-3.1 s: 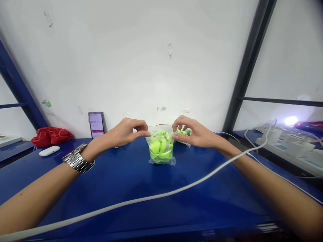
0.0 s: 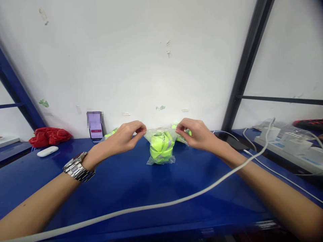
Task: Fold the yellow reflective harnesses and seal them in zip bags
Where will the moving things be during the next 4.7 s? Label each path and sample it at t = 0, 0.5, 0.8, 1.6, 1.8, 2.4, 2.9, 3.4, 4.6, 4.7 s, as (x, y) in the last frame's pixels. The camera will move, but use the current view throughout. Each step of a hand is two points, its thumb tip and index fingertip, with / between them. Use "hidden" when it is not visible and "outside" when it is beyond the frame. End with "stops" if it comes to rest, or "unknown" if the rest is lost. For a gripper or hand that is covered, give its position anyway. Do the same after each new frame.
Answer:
left hand: (145, 133)/(145, 134) (147, 134)/(147, 136) (148, 134)/(147, 136) (150, 136)/(149, 138) (150, 135)/(149, 138) (155, 137)/(153, 140) (156, 138)/(156, 140) (158, 139)/(156, 144) (148, 139)/(148, 143) (144, 139)/(148, 144)
right hand: (179, 132)/(179, 134) (176, 132)/(176, 134) (176, 132)/(176, 134) (174, 134)/(174, 135) (174, 135)/(174, 136) (170, 135)/(171, 137) (170, 136)/(172, 139) (168, 137)/(170, 142) (173, 136)/(172, 138) (177, 136)/(174, 139)

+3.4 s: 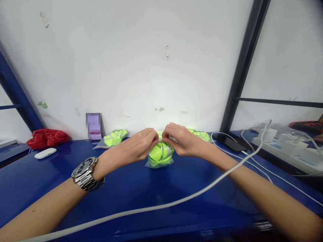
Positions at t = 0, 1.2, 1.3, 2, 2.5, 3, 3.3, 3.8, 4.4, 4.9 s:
zip bag with folded yellow harness: (160, 153) (160, 152) (161, 153) (156, 165) (128, 147) (126, 138) stops
yellow reflective harness with black buckle: (159, 134) (159, 134) (159, 134) (159, 134) (159, 134) (157, 139) (157, 145) (155, 148) (152, 151) (151, 148)
clear zip bag: (159, 134) (159, 134) (159, 134) (159, 134) (159, 134) (156, 139) (157, 146) (155, 149) (154, 153) (151, 150)
left hand: (157, 141)/(155, 146) (147, 141)/(147, 145) (142, 141)/(146, 146) (156, 176)/(151, 154) (126, 158)/(134, 155) (133, 144)/(135, 138) (144, 151)/(142, 153) (156, 153)/(153, 161) (146, 157)/(142, 163) (147, 153)/(142, 151)
right hand: (166, 139)/(168, 144) (172, 138)/(171, 140) (175, 138)/(172, 141) (176, 158)/(171, 164) (162, 151)/(158, 148) (172, 144)/(167, 144) (158, 152)/(158, 154) (158, 154)/(158, 158) (167, 144)/(164, 145) (166, 145)/(164, 142)

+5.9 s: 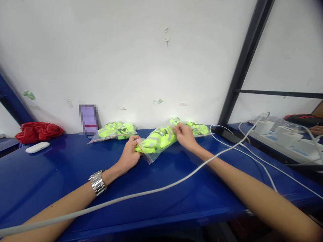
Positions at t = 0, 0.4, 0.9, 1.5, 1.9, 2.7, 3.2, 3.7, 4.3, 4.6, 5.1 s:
yellow reflective harness with black buckle: (158, 140) (155, 139) (137, 131) (144, 142) (155, 144) (159, 162) (163, 165) (161, 167) (158, 159) (154, 159) (150, 157)
clear zip bag: (159, 142) (175, 130) (178, 128) (173, 132) (172, 134) (191, 120) (152, 133) (148, 135) (149, 132) stops
left hand: (149, 149)/(145, 148) (137, 142)/(137, 146) (114, 133)/(112, 133) (108, 130)/(117, 128) (152, 155)/(152, 154) (141, 166)/(136, 171) (148, 179)/(146, 178) (149, 177)/(147, 176) (141, 163)/(140, 167) (134, 185)/(146, 156) (156, 147)/(155, 132)
right hand: (175, 128)/(177, 133) (191, 120)/(190, 124) (192, 121)/(191, 126) (189, 121)/(188, 125) (187, 122)/(187, 127) (212, 105)/(212, 111) (156, 113)/(156, 109) (152, 135)/(148, 132) (158, 131)/(163, 132) (171, 145)/(175, 147) (169, 138)/(164, 141)

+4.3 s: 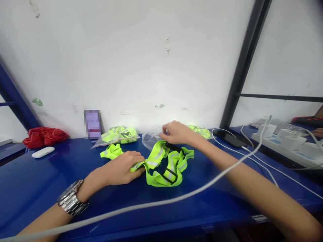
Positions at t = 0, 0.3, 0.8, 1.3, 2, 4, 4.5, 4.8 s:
yellow reflective harness with black buckle: (161, 164) (157, 164) (155, 162) (152, 163) (153, 165) (155, 109) (150, 112) (155, 125)
left hand: (145, 168)/(143, 172) (138, 190)/(149, 160) (159, 152)/(158, 137) (158, 165)/(160, 154) (155, 168)/(161, 160) unknown
right hand: (160, 135)/(166, 136) (174, 149)/(177, 151) (171, 143)/(167, 146) (165, 160)/(161, 149) (169, 161)/(162, 153) (264, 88)/(266, 85) (236, 89)/(242, 88) (216, 76)/(218, 77)

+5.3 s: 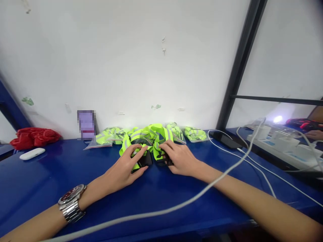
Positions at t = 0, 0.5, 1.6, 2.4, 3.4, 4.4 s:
yellow reflective harness with black buckle: (148, 141) (150, 145) (150, 143) (152, 143) (155, 142) (150, 145)
left hand: (145, 168)/(150, 148) (147, 174)/(152, 154) (152, 171)/(153, 152) (149, 139)/(149, 139) (152, 144)/(149, 138) (144, 163)/(140, 163)
right hand: (170, 159)/(160, 148) (165, 154)/(157, 149) (159, 161)/(153, 144) (164, 159)/(159, 141) (167, 139)/(165, 139) (164, 155)/(169, 157)

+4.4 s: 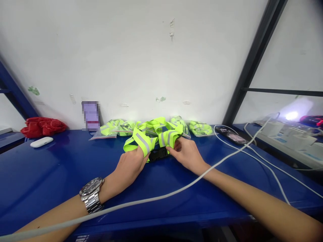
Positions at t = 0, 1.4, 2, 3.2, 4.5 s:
yellow reflective harness with black buckle: (154, 137) (152, 138) (151, 149) (150, 148) (153, 153)
left hand: (148, 154)/(144, 155) (149, 160)/(154, 159) (142, 165)/(149, 166) (148, 156)/(144, 165) (148, 155)/(143, 164)
right hand: (168, 147)/(173, 150) (163, 162)/(160, 159) (159, 163)/(162, 170) (157, 154)/(165, 163) (161, 154)/(166, 161)

